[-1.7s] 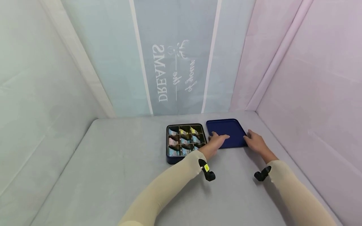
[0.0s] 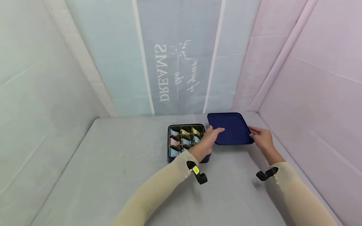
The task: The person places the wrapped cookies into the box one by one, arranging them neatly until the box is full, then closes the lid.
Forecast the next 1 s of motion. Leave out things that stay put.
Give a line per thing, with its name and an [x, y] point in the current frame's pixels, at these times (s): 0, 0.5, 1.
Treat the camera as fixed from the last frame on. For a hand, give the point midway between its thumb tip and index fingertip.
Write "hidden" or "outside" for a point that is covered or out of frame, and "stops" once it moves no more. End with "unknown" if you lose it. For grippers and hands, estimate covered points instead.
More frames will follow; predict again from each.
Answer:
dark blue square tin lid: [230, 128] [222, 124] [214, 120]
left hand: [220, 127] [206, 123] [194, 120]
right hand: [254, 131] [248, 126] [240, 123]

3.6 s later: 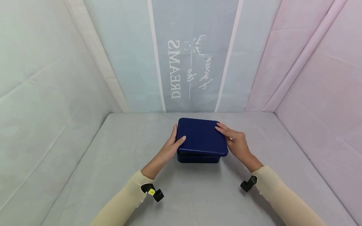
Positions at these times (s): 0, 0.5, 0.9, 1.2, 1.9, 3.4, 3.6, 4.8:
left hand: [182, 130] [181, 133] [181, 135] [182, 135] [179, 134] [182, 134] [181, 134] [180, 144]
right hand: [223, 131] [220, 133] [220, 133] [220, 134] [219, 133] [220, 130] [219, 129] [216, 123]

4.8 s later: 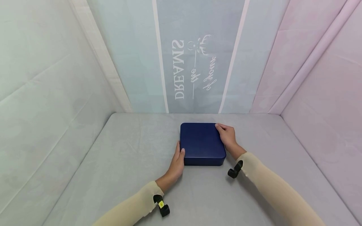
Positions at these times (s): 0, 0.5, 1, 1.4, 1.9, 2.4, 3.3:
dark blue cookie tin box: [203, 149] [203, 149] [203, 149] [203, 149] [203, 149] [200, 149] [197, 153]
left hand: [183, 145] [182, 142] [182, 126] [184, 124] [185, 124] [183, 128] [179, 140]
right hand: [220, 125] [221, 125] [225, 136] [226, 141] unknown

